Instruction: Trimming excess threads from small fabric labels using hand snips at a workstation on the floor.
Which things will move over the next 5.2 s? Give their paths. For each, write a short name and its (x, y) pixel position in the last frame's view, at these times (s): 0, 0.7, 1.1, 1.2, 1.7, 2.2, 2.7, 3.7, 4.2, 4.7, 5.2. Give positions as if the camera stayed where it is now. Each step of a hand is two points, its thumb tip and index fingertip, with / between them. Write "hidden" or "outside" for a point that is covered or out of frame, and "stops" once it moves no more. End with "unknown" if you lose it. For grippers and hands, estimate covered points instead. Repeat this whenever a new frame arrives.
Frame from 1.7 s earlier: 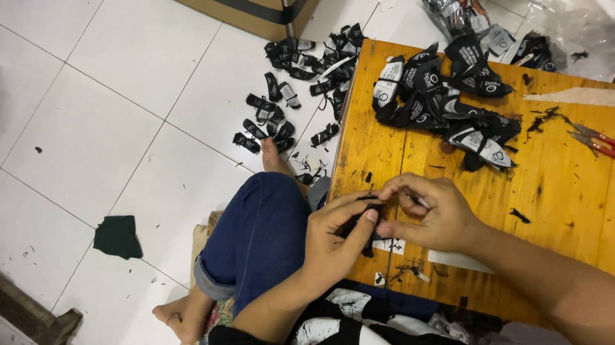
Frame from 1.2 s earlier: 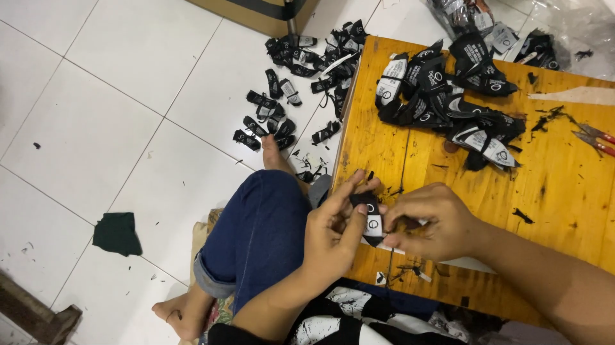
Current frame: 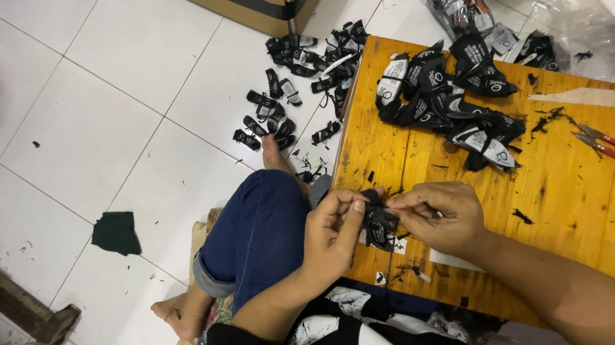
bundle of black and white fabric labels: (378, 220) (370, 215) (367, 213) (367, 214) (368, 214) (364, 211) (361, 209) (358, 211) (359, 210) stops
black-bladed thread snips with white grip: (432, 211) (423, 208) (422, 195) (419, 199) (426, 190) (434, 176) (391, 206) stops
left hand: (365, 205)/(371, 201) (385, 221)/(384, 207) (380, 217)/(382, 210) (385, 219)/(384, 211) (384, 216)/(387, 217) (380, 214)/(379, 206) (375, 208)/(375, 207) (374, 209)/(376, 211) (375, 207)/(376, 212) (377, 208)/(377, 212) (382, 213)/(384, 215)
right hand: (389, 215)/(396, 207) (387, 217)/(387, 214) (390, 216)/(385, 207) (387, 219)/(382, 209) (394, 206)/(388, 205) (425, 173)/(412, 185) (396, 190)/(406, 232) (395, 188)/(413, 230) (394, 189)/(414, 230) stops

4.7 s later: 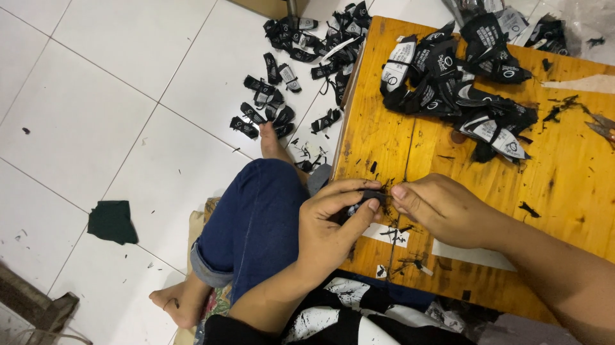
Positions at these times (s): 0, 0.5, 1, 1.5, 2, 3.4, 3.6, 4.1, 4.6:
bundle of black and white fabric labels: (361, 204) (364, 206) (364, 208) (364, 207) (365, 207) (375, 201) (378, 203) stops
black-bladed thread snips with white grip: (392, 196) (394, 197) (392, 198) (391, 199) (391, 199) (423, 192) (421, 195) (425, 193) (430, 191)
left hand: (378, 201)/(379, 206) (384, 206)/(385, 208) (386, 208)/(388, 210) (385, 207)/(388, 208) (383, 205)/(386, 206) (381, 209)/(370, 166) (379, 208)/(371, 171) (376, 205)/(368, 204) (377, 208)/(377, 197)
right hand: (397, 181)/(420, 224) (399, 184)/(419, 227) (397, 186)/(420, 229) (395, 185)/(419, 227) (395, 187)/(414, 226) (389, 197)/(386, 189) (390, 197)/(385, 191) (394, 193)/(391, 191) (394, 200)/(393, 182)

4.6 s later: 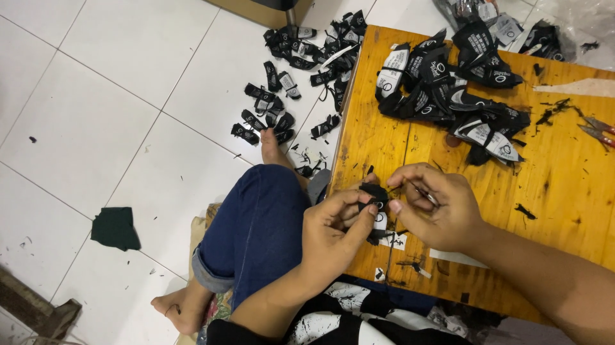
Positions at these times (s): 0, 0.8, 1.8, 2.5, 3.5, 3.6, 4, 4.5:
bundle of black and white fabric labels: (376, 209) (372, 204) (375, 209) (376, 221) (364, 215) (364, 215) (368, 220) (362, 212)
black-bladed thread snips with white grip: (426, 194) (412, 231) (427, 206) (419, 184) (427, 187) (425, 188) (485, 145) (390, 202)
left hand: (374, 211)/(374, 200) (371, 209)/(373, 194) (377, 210)/(377, 198) (380, 215)/(375, 205) (382, 215)/(384, 206) (384, 214)/(384, 207) (387, 217)/(387, 215) (373, 209)/(364, 204)
right hand: (391, 203)/(390, 185) (377, 231)/(377, 228) (385, 207)/(389, 199) (397, 198)/(393, 203) (392, 204)/(388, 201) (389, 207)/(387, 204) (442, 147)/(444, 161) (400, 190)/(392, 227)

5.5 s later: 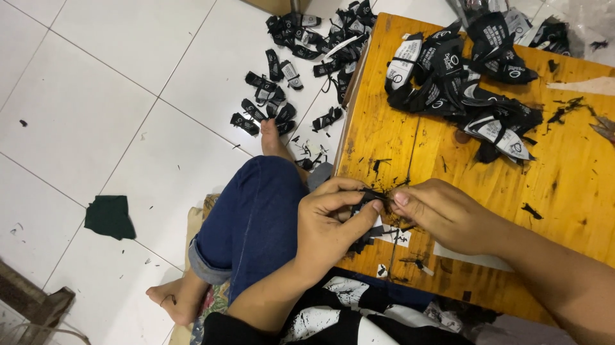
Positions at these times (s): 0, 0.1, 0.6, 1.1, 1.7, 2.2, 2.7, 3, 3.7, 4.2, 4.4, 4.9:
left hand: (380, 203)/(373, 196) (379, 203)/(372, 197) (378, 204)/(372, 199) (377, 206)/(373, 200) (378, 206)/(374, 203) (377, 203)/(374, 202) (374, 203)/(373, 202) (375, 204)/(374, 202) (376, 203)/(374, 203) (384, 210)/(380, 204) stops

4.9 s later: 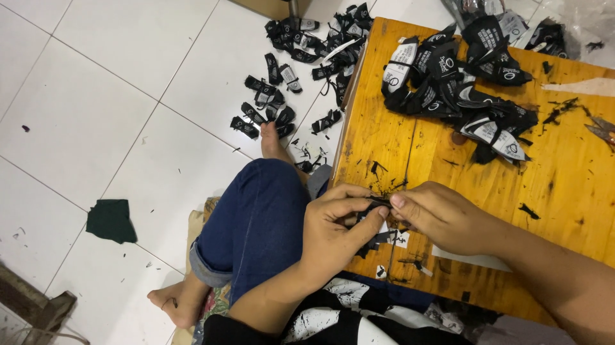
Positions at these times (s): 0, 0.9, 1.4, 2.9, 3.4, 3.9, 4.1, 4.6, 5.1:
black-bladed thread snips with white grip: (389, 203) (389, 203) (416, 180) (433, 188) (438, 178) (431, 204) (431, 205) (428, 210) (432, 200)
left hand: (385, 210)/(382, 206) (385, 211)/(379, 208) (375, 206)/(371, 197) (374, 205)/(365, 188) (374, 206)/(369, 191) (375, 207)/(369, 193) (374, 207)/(370, 194) (381, 211)/(370, 190) (383, 213)/(380, 203)
right hand: (395, 192)/(419, 230) (393, 193)/(419, 232) (425, 181)/(403, 205) (389, 193)/(389, 187) (400, 188)/(393, 181) (388, 199)/(384, 188) (385, 198)/(382, 188) (389, 199)/(383, 198) (392, 200)/(391, 193)

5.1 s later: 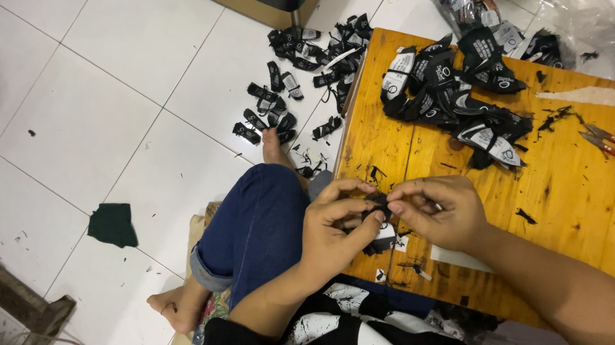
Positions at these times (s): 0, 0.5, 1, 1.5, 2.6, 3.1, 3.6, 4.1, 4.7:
bundle of black and white fabric labels: (380, 219) (375, 218) (365, 216) (367, 217) (368, 219) (368, 219) (372, 221) stops
black-bladed thread snips with white grip: (430, 203) (434, 179) (392, 199) (390, 202) stops
left hand: (383, 216)/(379, 206) (384, 215)/(376, 204) (372, 207)/(369, 197) (373, 207)/(371, 195) (374, 208)/(371, 196) (375, 209)/(372, 197) (381, 211)/(374, 197) (382, 212)/(376, 199) (386, 215)/(378, 206)
right hand: (391, 203)/(390, 196) (398, 187)/(393, 182) (401, 183)/(403, 226) (396, 186)/(413, 228) (396, 187)/(419, 229) stops

